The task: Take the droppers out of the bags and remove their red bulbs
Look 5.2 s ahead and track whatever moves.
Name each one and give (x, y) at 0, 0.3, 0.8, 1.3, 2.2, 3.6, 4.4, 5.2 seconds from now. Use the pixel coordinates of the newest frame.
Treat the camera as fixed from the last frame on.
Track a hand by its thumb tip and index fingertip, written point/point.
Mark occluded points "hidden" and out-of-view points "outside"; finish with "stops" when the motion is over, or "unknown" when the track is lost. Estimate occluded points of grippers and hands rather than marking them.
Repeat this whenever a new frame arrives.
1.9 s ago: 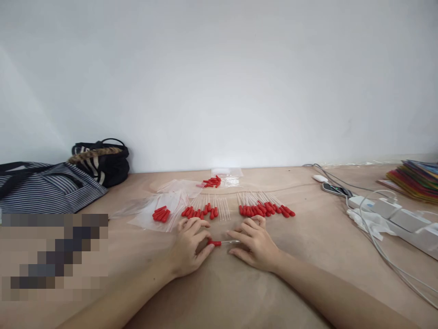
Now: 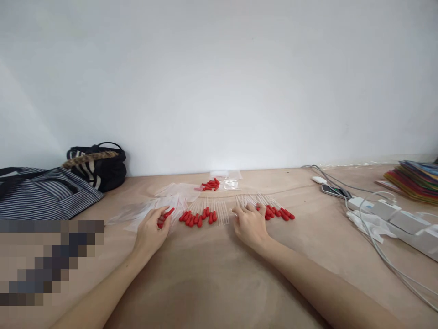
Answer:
red rubber bulb: hidden hidden hidden hidden (213, 246) (207, 242) (156, 217) hidden
clear glass dropper tube: hidden hidden hidden hidden (225, 245) (230, 234) hidden hidden
left hand: (171, 216)/(171, 210) (170, 218)/(167, 218) (207, 225)/(205, 224) (216, 214)/(211, 214) (205, 242)/(208, 249) (205, 243)/(210, 245) (160, 215)/(157, 214) (199, 217)/(199, 220)
right hand: (238, 216)/(234, 215) (232, 207)/(229, 208) (233, 218)/(234, 224) (241, 233)/(241, 236) (227, 249)/(225, 243) (238, 235)/(236, 237) (231, 207)/(231, 210) (241, 235)/(243, 241)

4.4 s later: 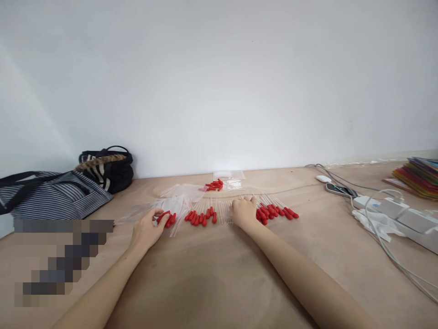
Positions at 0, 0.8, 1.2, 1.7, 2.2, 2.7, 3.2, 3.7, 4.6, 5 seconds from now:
red rubber bulb: hidden (203, 213) (216, 239) (222, 248) (224, 249) (211, 239) (203, 227) (172, 218) hidden hidden
clear glass dropper tube: hidden hidden (230, 235) (232, 246) (233, 248) (234, 232) (232, 207) hidden hidden hidden
red rubber bulb: (214, 218) (214, 218) (214, 218) (214, 218) (214, 218) (214, 218) (214, 218) (214, 218) (216, 217) (218, 242)
left hand: (167, 214)/(163, 214) (204, 216)/(204, 219) (208, 239)/(213, 241) (222, 250)/(226, 250) (219, 247)/(221, 256) (209, 238)/(214, 240) (201, 232)/(201, 231) (175, 218)/(175, 215) (215, 216)/(211, 220) (211, 241)/(212, 241)
right hand: (234, 206)/(235, 210) (245, 234)/(248, 240) (237, 242)/(233, 230) (235, 246)/(238, 249) (236, 248)/(242, 253) (242, 237)/(238, 239) (234, 205)/(233, 206) (233, 210)/(235, 216) (247, 235)/(253, 243) (243, 238)/(237, 226)

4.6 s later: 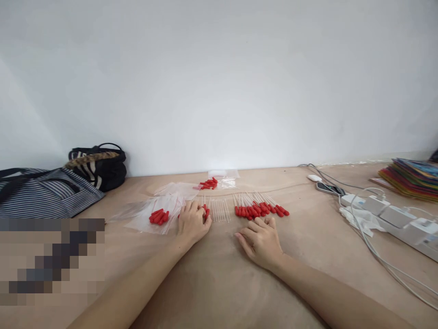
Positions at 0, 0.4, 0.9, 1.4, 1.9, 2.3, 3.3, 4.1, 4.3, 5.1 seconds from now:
red rubber bulb: (207, 214) (207, 238) (211, 248) (204, 243) (177, 221) (157, 215) hidden hidden hidden hidden
clear glass dropper tube: hidden (223, 231) (224, 246) (226, 244) (231, 211) hidden hidden hidden hidden hidden
red rubber bulb: hidden hidden hidden hidden hidden hidden hidden (213, 245) (213, 246) (201, 237)
clear glass dropper tube: hidden hidden hidden hidden hidden hidden hidden (224, 243) (223, 245) (228, 222)
left hand: (207, 215)/(204, 218) (202, 238)/(204, 238) (214, 251)/(217, 250) (203, 242)/(203, 251) (179, 225)/(181, 221) (161, 215)/(160, 214) (205, 205)/(204, 205) (213, 248)/(218, 245) (212, 247)/(215, 251) (200, 239)/(206, 236)
right hand: (238, 232)/(244, 240) (234, 235)/(228, 223) (226, 244)/(223, 242) (235, 241)/(237, 247) (234, 212)/(231, 214) (228, 210)/(226, 213) (236, 236)/(236, 241) (226, 243)/(222, 240) (225, 247)/(226, 248) (238, 227)/(230, 223)

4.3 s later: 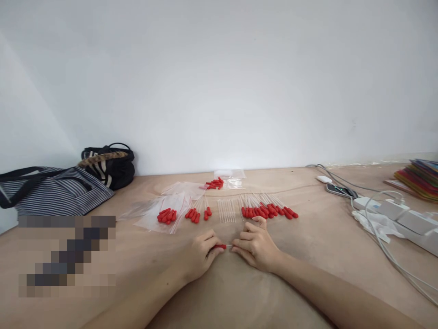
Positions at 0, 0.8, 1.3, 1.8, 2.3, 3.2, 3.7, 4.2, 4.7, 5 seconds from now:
red rubber bulb: (221, 247) (209, 237) (164, 213) hidden hidden hidden hidden hidden hidden hidden
clear glass dropper tube: (231, 246) (236, 222) hidden hidden hidden hidden hidden hidden hidden hidden
red rubber bulb: (206, 216) (206, 216) (206, 216) (206, 216) (204, 212) (225, 246) (229, 249) (226, 247) (206, 231) (175, 213)
clear glass dropper tube: hidden hidden hidden hidden hidden (234, 246) (235, 250) (235, 247) (237, 205) hidden
left hand: (220, 247)/(223, 252) (208, 239)/(214, 236) (167, 214)/(165, 214) (196, 219)/(194, 220) (201, 212)/(197, 216) (224, 248)/(227, 250) (223, 249)/(225, 258) (221, 248)/(226, 253) (206, 232)/(211, 226) (179, 215)/(177, 209)
right hand: (233, 248)/(234, 249) (246, 228)/(237, 224) (238, 211)/(237, 215) (242, 231)/(243, 234) (244, 237)/(242, 238) (237, 245)/(238, 247) (239, 249)/(241, 253) (241, 248)/(243, 252) (242, 210)/(239, 212) (238, 211)/(235, 214)

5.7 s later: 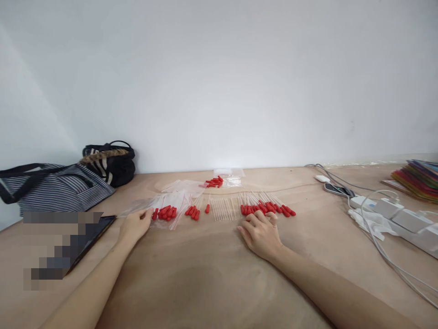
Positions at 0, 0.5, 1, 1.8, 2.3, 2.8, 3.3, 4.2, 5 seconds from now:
red rubber bulb: (207, 209) (207, 209) (210, 220) (222, 243) (223, 243) (214, 235) (176, 212) hidden hidden
clear glass dropper tube: hidden hidden (223, 212) (231, 242) (231, 242) (237, 216) hidden hidden hidden
red rubber bulb: hidden hidden hidden hidden hidden hidden hidden (199, 214) (221, 241)
left hand: (152, 208)/(151, 214) (209, 213)/(203, 213) (206, 222)/(207, 222) (221, 243)/(222, 248) (219, 241)/(219, 250) (213, 236)/(220, 236) (179, 215)/(176, 212) (203, 214)/(197, 214) (220, 239)/(219, 246)
right hand: (241, 225)/(245, 229) (239, 226)/(243, 231) (239, 228)/(236, 219) (233, 240)/(237, 245) (233, 241)/(239, 247) (244, 220)/(237, 218) (235, 209)/(233, 211) (244, 228)/(244, 232) (231, 241)/(230, 240)

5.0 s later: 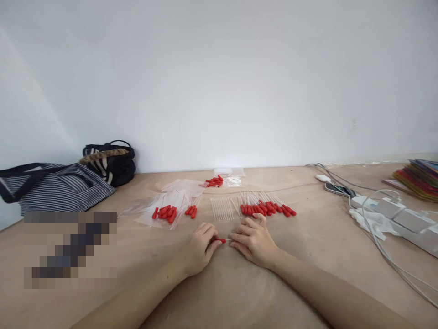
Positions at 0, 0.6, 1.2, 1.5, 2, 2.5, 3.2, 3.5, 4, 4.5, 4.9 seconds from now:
red rubber bulb: (221, 240) (223, 242) (188, 221) (167, 218) (186, 229) (175, 208) (178, 207) (180, 207) stops
clear glass dropper tube: (229, 240) (231, 241) (233, 208) hidden hidden hidden hidden hidden hidden hidden hidden
red rubber bulb: hidden hidden hidden hidden hidden hidden hidden (194, 208) (223, 243) (225, 244) (218, 242)
left hand: (220, 239)/(219, 245) (220, 240)/(221, 249) (192, 222)/(192, 221) (175, 217)/(169, 221) (188, 220)/(184, 220) (178, 209)/(176, 210) (199, 211)/(194, 212) (195, 208)/(191, 210) (220, 242)/(218, 247) (221, 243)/(220, 251) (216, 240)/(215, 249)
right hand: (232, 241)/(230, 239) (233, 241)/(237, 248) (237, 211)/(234, 214) (234, 207)/(230, 210) (240, 222)/(240, 226) (244, 228)/(242, 231) (244, 228)/(243, 231) (244, 229)/(242, 231) (230, 243)/(228, 241) (232, 243)/(235, 247) (237, 237)/(238, 242)

